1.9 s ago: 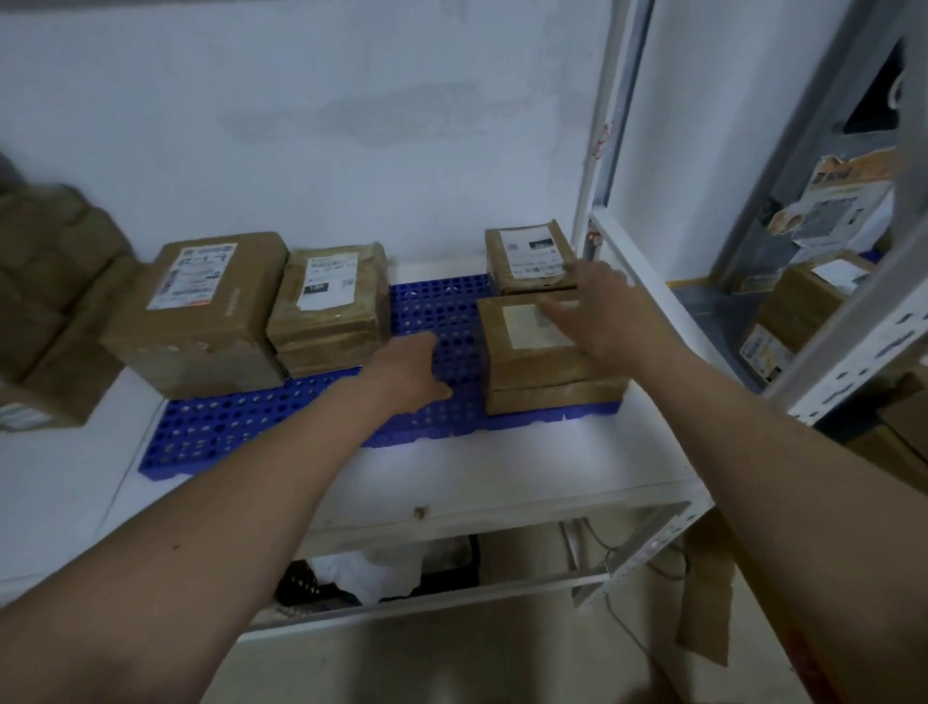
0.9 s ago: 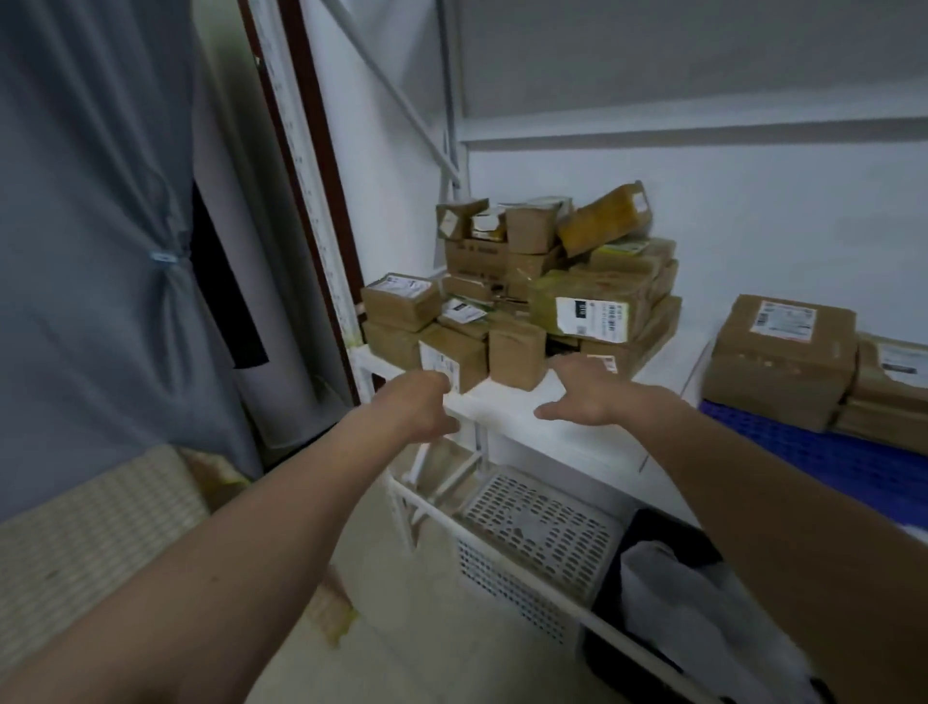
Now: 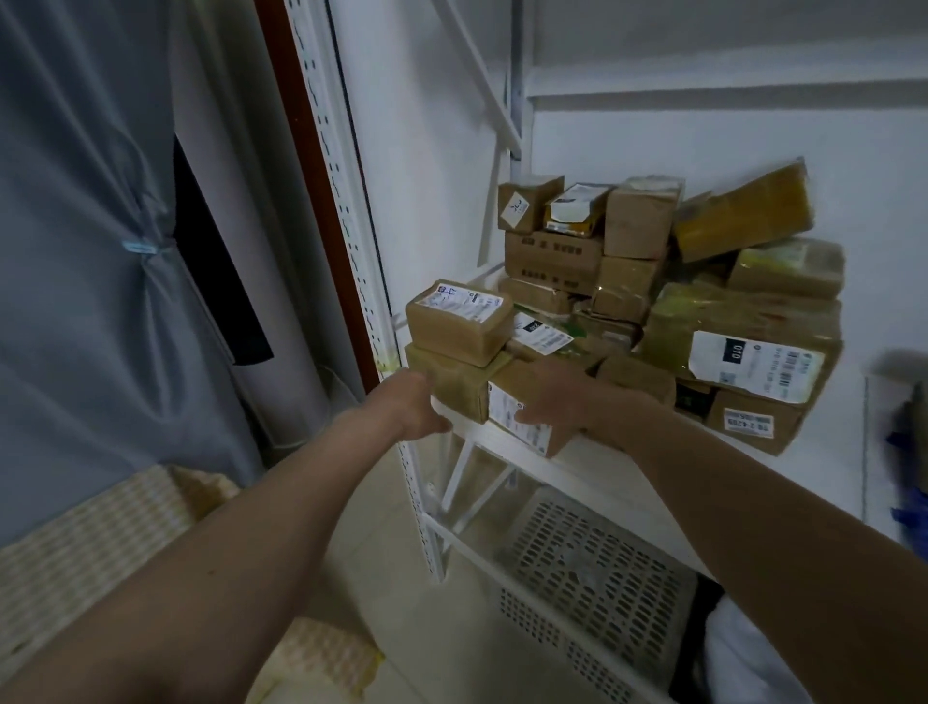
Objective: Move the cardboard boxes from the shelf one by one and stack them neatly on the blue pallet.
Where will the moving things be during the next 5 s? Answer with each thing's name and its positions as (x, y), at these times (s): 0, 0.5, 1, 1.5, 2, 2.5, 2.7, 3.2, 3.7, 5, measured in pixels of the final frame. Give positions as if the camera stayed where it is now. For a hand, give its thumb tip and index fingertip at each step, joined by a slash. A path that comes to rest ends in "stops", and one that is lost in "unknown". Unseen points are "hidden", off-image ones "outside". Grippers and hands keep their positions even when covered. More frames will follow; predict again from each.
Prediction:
small box with blue handwriting on its label: (460, 319) (458, 318) (486, 265) (634, 299) outside outside outside outside outside outside
left hand: (453, 424)/(439, 375) (437, 354)/(403, 303) (464, 308)/(478, 272) (600, 348)/(603, 302) outside/(868, 461) outside outside outside (867, 479)/(819, 427) (425, 385)/(408, 330)
right hand: (508, 413)/(527, 375) (483, 351)/(517, 319) (469, 306)/(533, 275) (594, 295)/(694, 299) outside outside outside outside outside (459, 388)/(490, 345)

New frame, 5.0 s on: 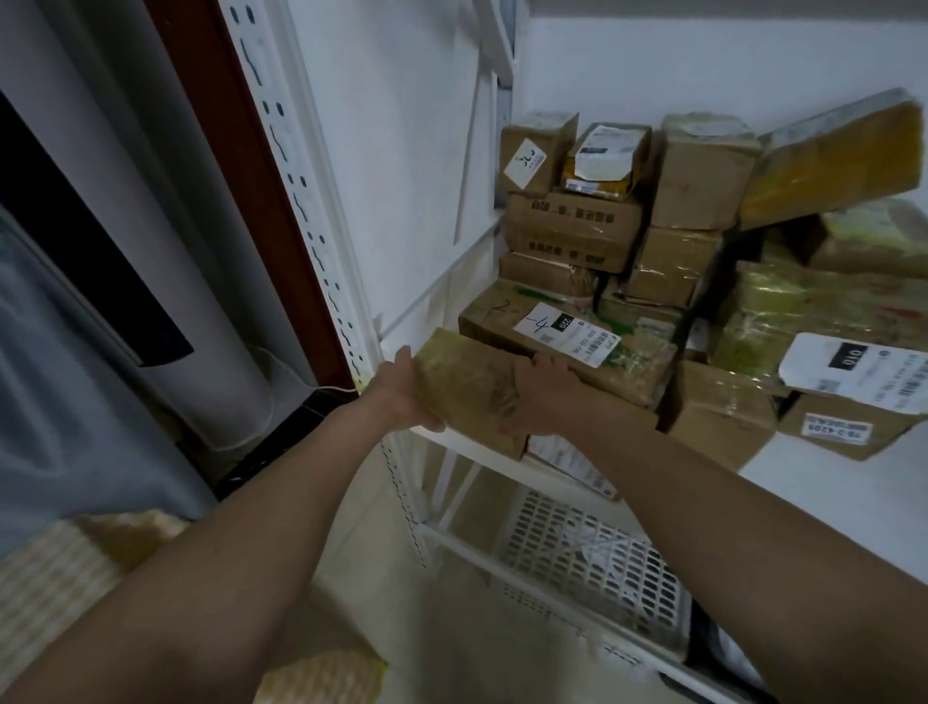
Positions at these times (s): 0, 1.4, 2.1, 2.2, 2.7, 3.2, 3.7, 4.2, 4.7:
plain tape-wrapped cardboard box: (468, 389) (833, 474) outside outside outside outside outside outside outside
left hand: (444, 426)/(403, 345) (755, 519)/(827, 373) outside outside outside outside outside outside outside
right hand: (492, 426)/(519, 358) (916, 597)/outside outside outside outside outside outside outside outside

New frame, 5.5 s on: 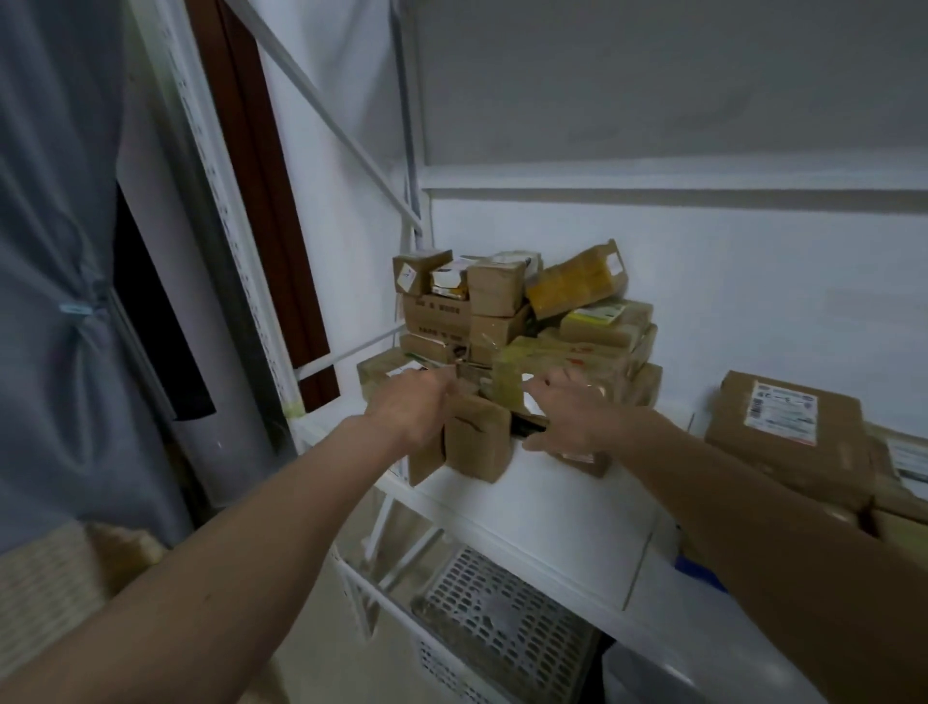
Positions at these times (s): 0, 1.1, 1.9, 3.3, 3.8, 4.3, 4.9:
oblong box with yellow tape: (576, 280) (576, 280) (575, 276) (657, 258) (800, 312) outside outside
left hand: (441, 392)/(456, 386) (434, 338)/(440, 335) (555, 271)/(541, 295) (655, 261)/(647, 255) (786, 300)/(794, 308) outside outside
right hand: (520, 440)/(523, 385) (472, 356)/(480, 323) (612, 275)/(638, 274) (674, 262)/(696, 283) (838, 302)/(832, 318) outside outside

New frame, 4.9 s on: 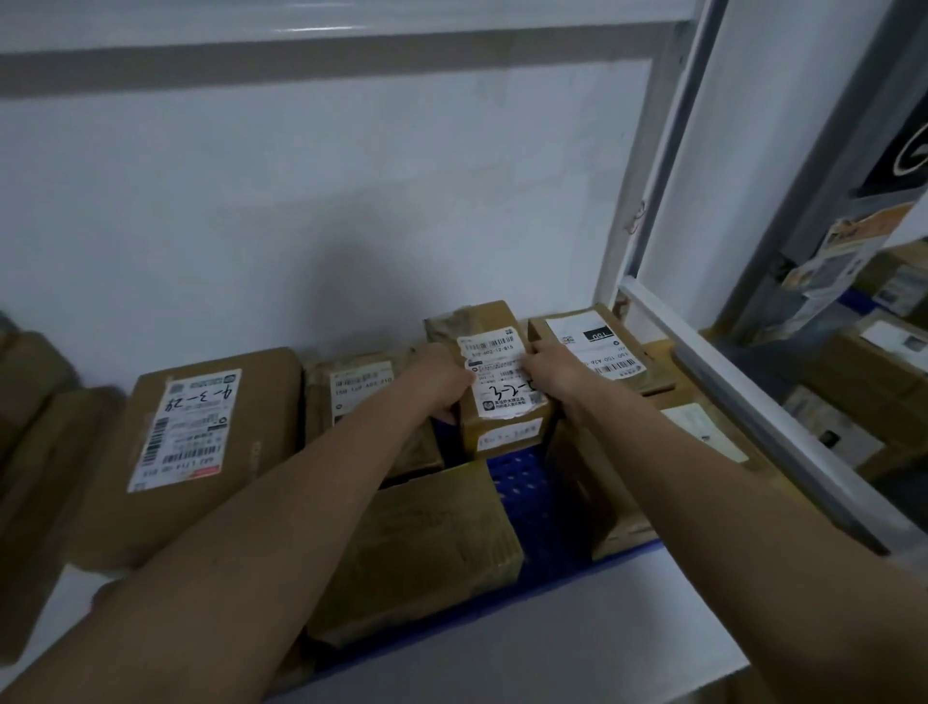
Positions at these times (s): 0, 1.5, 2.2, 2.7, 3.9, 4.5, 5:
small narrow cardboard box: outside outside outside outside outside outside (506, 558)
left hand: (471, 378)/(465, 376) (429, 353)/(417, 334) outside outside outside outside outside/(408, 468)
right hand: (522, 362)/(509, 368) (476, 352)/(470, 324) outside outside outside outside outside/(444, 472)

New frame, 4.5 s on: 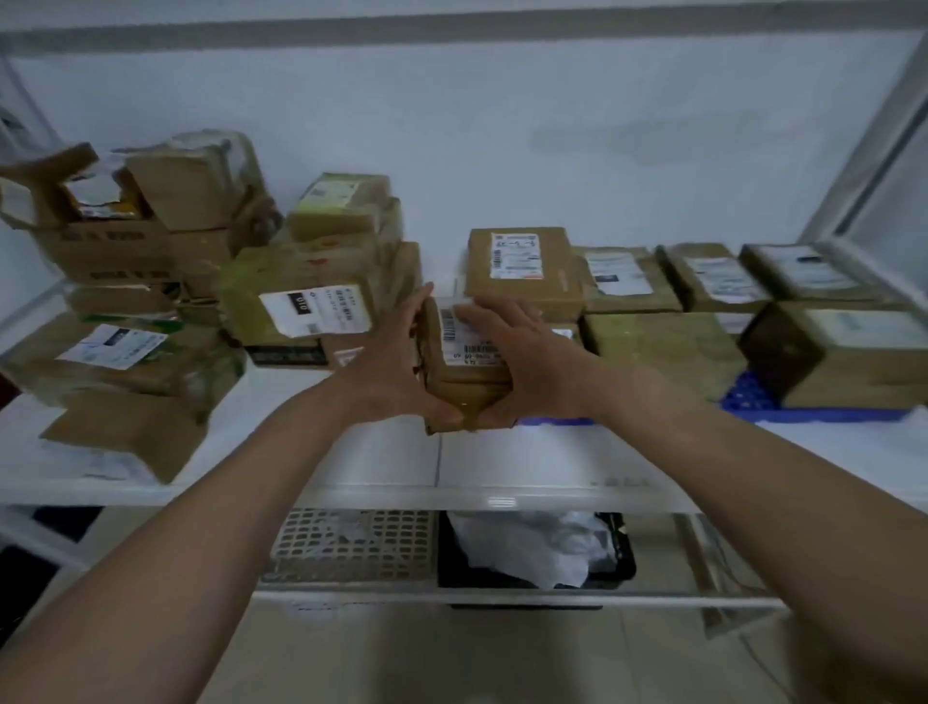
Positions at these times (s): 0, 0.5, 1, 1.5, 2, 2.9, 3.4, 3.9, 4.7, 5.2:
small narrow cardboard box: (464, 360) (771, 319) (797, 316) (777, 319) (778, 317) (744, 356) (747, 358) (750, 339) stops
left hand: (468, 421)/(431, 291) (775, 386)/(733, 251) (708, 383)/(709, 303) (679, 379)/(681, 313) (653, 377)/(664, 310) (646, 353)/(657, 307) (650, 371)/(667, 306) (568, 331)/(559, 336) (335, 400)/(338, 377) (166, 459)/(165, 441)
right hand: (469, 421)/(455, 302) (804, 377)/(769, 246) (833, 361)/(799, 249) (815, 361)/(770, 253) (820, 357)/(773, 251) (771, 388)/(722, 301) (760, 390)/(720, 307) (625, 365)/(595, 331) (417, 422)/(395, 372) (237, 450)/(219, 396)

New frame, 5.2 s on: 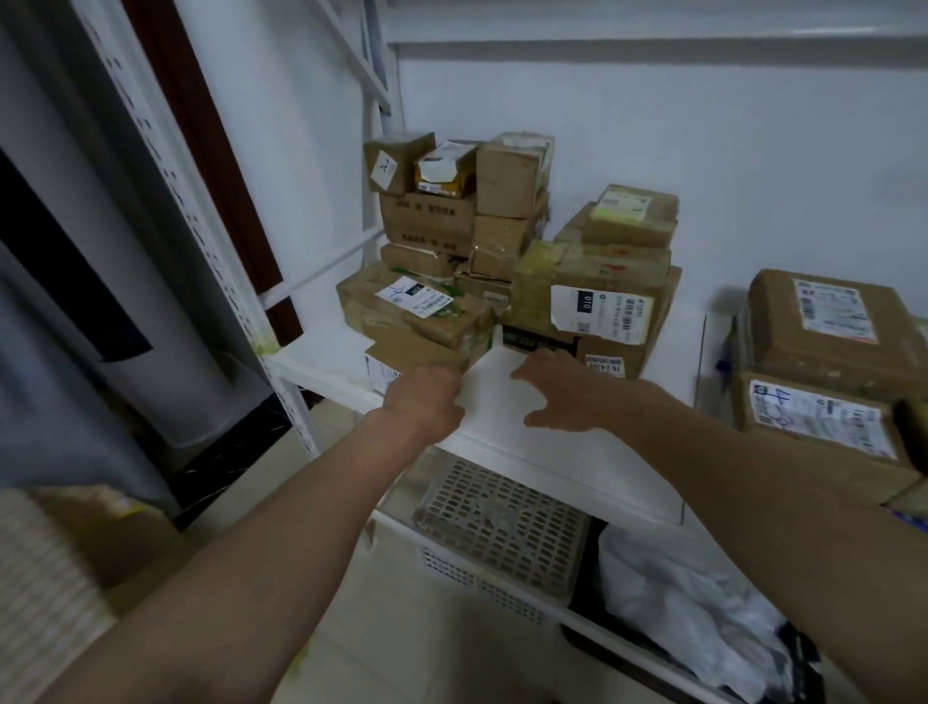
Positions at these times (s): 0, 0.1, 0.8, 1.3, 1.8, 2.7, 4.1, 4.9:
long cardboard box with green print: (415, 309) (415, 309) (418, 307) (415, 320) (410, 289) (664, 229) outside outside
left hand: (458, 403)/(454, 388) (454, 386)/(447, 378) (452, 298)/(421, 283) (372, 284)/(338, 269) (327, 232)/(326, 249) (567, 123)/(524, 131) outside outside
right hand: (521, 417)/(509, 365) (521, 401)/(509, 344) (492, 337)/(498, 336) (453, 304)/(476, 316) (439, 271)/(457, 282) (759, 258)/(820, 277) outside outside

